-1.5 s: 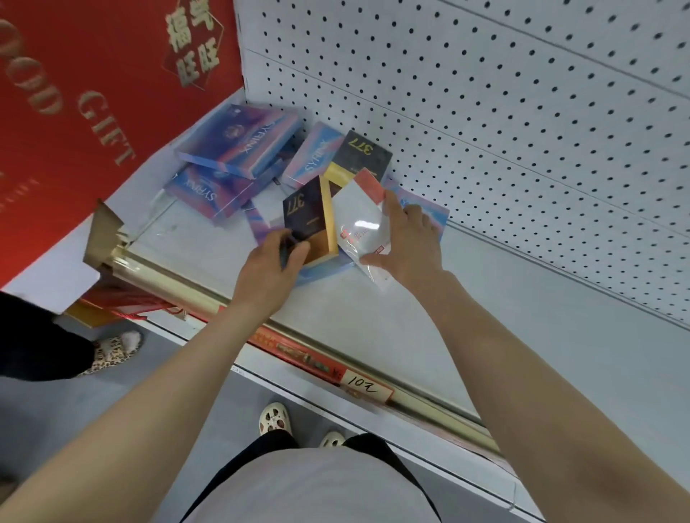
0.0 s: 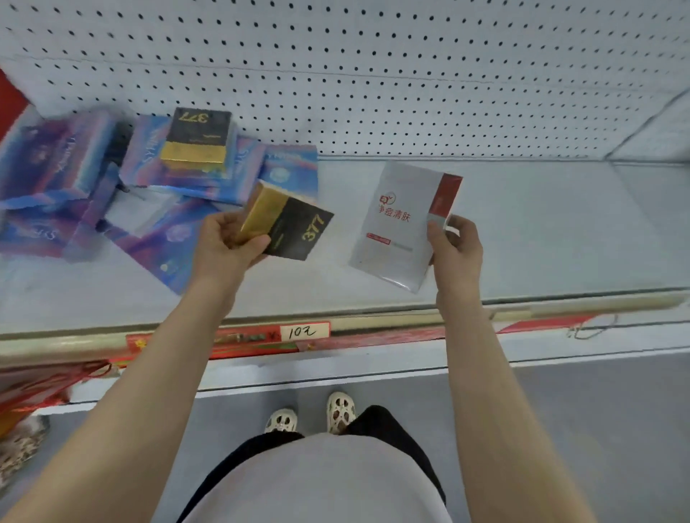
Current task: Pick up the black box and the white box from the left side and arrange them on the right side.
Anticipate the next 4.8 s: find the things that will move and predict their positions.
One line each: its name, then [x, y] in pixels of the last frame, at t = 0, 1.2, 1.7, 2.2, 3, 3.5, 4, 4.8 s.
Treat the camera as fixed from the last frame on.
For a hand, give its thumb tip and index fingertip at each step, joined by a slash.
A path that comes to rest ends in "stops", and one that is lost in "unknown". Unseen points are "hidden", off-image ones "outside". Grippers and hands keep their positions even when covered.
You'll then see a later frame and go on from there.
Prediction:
black and gold 377 box: [285, 222] outside outside outside outside outside outside outside
white box with red corner: [406, 224] outside outside outside outside outside outside outside
left hand: [264, 238]/[243, 216] outside outside outside outside outside outside outside
right hand: [433, 222]/[440, 219] outside outside outside outside outside outside outside

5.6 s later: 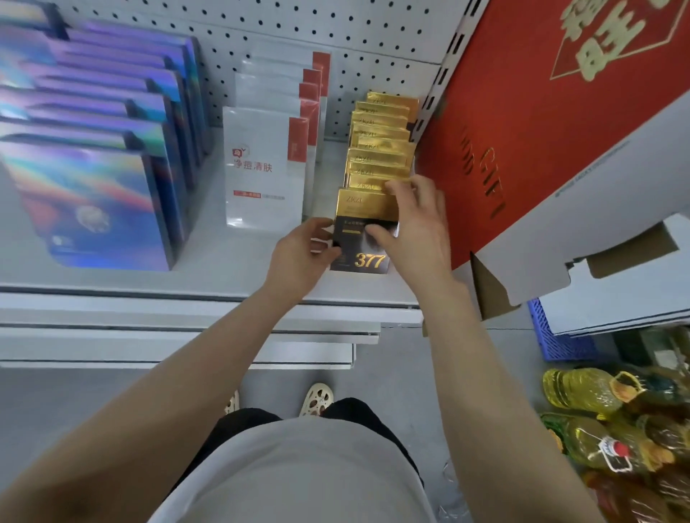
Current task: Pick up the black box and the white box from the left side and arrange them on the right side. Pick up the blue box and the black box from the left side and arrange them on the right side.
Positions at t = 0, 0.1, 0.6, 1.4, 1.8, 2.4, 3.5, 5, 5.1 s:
left hand: [338, 248]/[333, 225] [321, 239]/[316, 220] outside outside outside outside outside outside outside
right hand: [371, 228]/[389, 190] [367, 214]/[386, 179] [119, 280]/[124, 270] outside outside outside outside outside outside

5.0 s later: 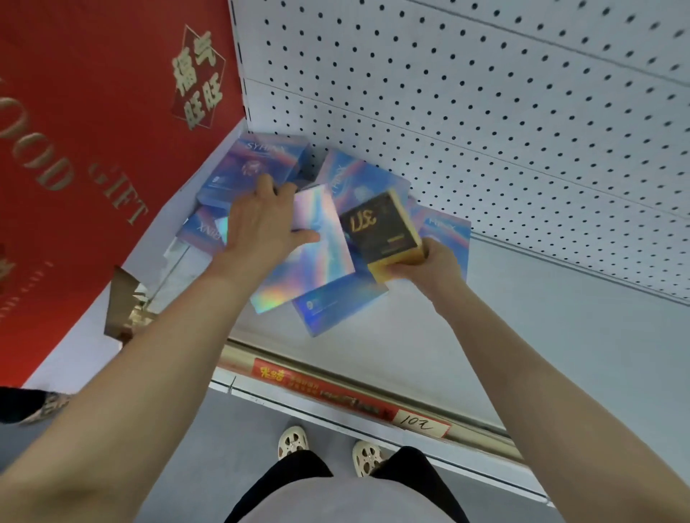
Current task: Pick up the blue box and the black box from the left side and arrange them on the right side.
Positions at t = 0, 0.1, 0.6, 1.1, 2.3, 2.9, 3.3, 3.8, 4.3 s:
black and gold 377 box: [382, 234] [387, 242] [392, 248] [504, 335] outside outside outside outside outside
blue holographic SYRINX box: [289, 248] [294, 245] [279, 258] [379, 284] outside outside outside outside outside
left hand: [317, 235]/[285, 192] [310, 224]/[280, 192] [269, 219]/[251, 205] [360, 246]/[355, 257] outside outside outside outside outside
right hand: [385, 269]/[402, 259] [394, 272]/[410, 268] [400, 268]/[413, 258] [541, 343]/[538, 345] outside outside outside outside outside

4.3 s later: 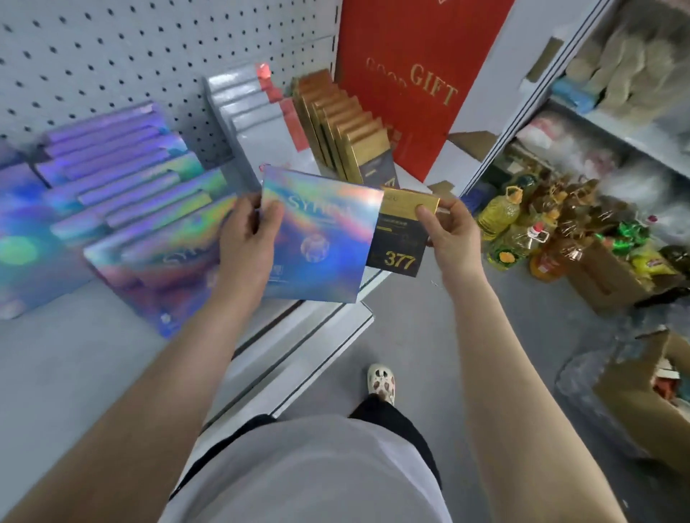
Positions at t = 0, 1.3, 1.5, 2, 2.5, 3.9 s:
black and gold 377 box: [401, 232] [387, 170] [387, 171] [387, 171] [387, 171] hidden
blue holographic SYRINX box: [317, 237] [355, 205] [341, 209] [171, 287] outside outside
left hand: [276, 202]/[277, 209] [305, 202]/[312, 203] [294, 208]/[295, 210] [128, 361]/[110, 360] outside outside
right hand: [423, 205]/[428, 205] [363, 152]/[354, 132] [342, 177]/[330, 160] [174, 227]/[164, 205] outside outside

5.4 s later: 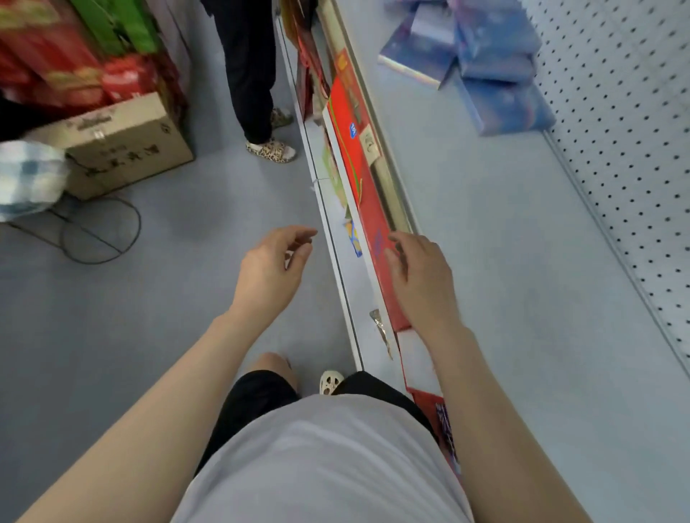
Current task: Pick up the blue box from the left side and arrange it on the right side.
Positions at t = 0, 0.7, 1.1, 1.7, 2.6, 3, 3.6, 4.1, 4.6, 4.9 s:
blue holographic SYRINX box: [496, 30] [496, 30] [496, 30] [476, 49] [470, 72] [465, 64] [444, 68] [340, 166] [227, 423] outside
blue holographic SYRINX box: hidden outside outside outside [407, 1] [405, 23] [391, 28] [351, 91] [315, 304] outside
left hand: [303, 245]/[313, 233] [376, 45]/[388, 38] outside [423, 5]/outside [401, 28]/outside [400, 5]/outside outside [384, 54]/[373, 72] [373, 283]/[355, 289] [371, 518]/[354, 514]
right hand: [393, 250]/[390, 239] [457, 83]/[472, 81] [474, 24]/[502, 29] [455, 44]/[477, 50] [455, 60]/[502, 84] [490, 37]/[494, 62] [477, 55]/[459, 76] [349, 198]/[333, 189] [214, 508]/[196, 481] outside

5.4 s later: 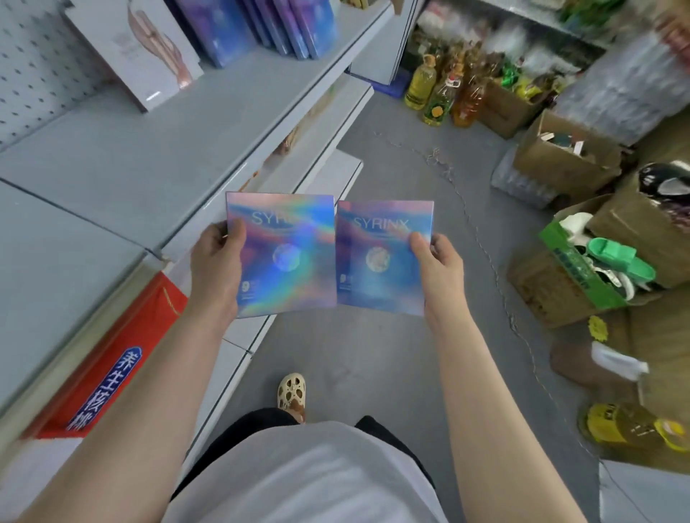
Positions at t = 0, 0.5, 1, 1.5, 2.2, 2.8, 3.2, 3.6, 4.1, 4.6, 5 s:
blue holographic SYRINX box: [383, 257] [384, 123] [316, 28] [244, 18] [220, 23] outside outside outside outside hidden hidden
blue holographic SYRINX box: [282, 254] [313, 109] [274, 64] [218, 37] [239, 28] [255, 10] [242, 14] [244, 13] [246, 7] hidden hidden
left hand: [238, 220]/[246, 232] [274, 89]/[281, 98] [228, 61]/[244, 69] [170, 36]/[187, 50] [198, 34]/[206, 39] [237, 36]/[220, 23] [243, 48]/[217, 37] [241, 45]/[217, 37] [257, 115]/[241, 107] [301, 316]/[284, 309] [264, 491]/[242, 491]
right hand: [413, 236]/[418, 258] [406, 103]/[408, 123] [326, 7]/[331, 15] [253, 2]/outside outside [246, 3]/outside [242, 18]/outside [239, 11]/outside [250, 77]/[233, 75] [259, 238]/[242, 246] [188, 379]/[164, 395]

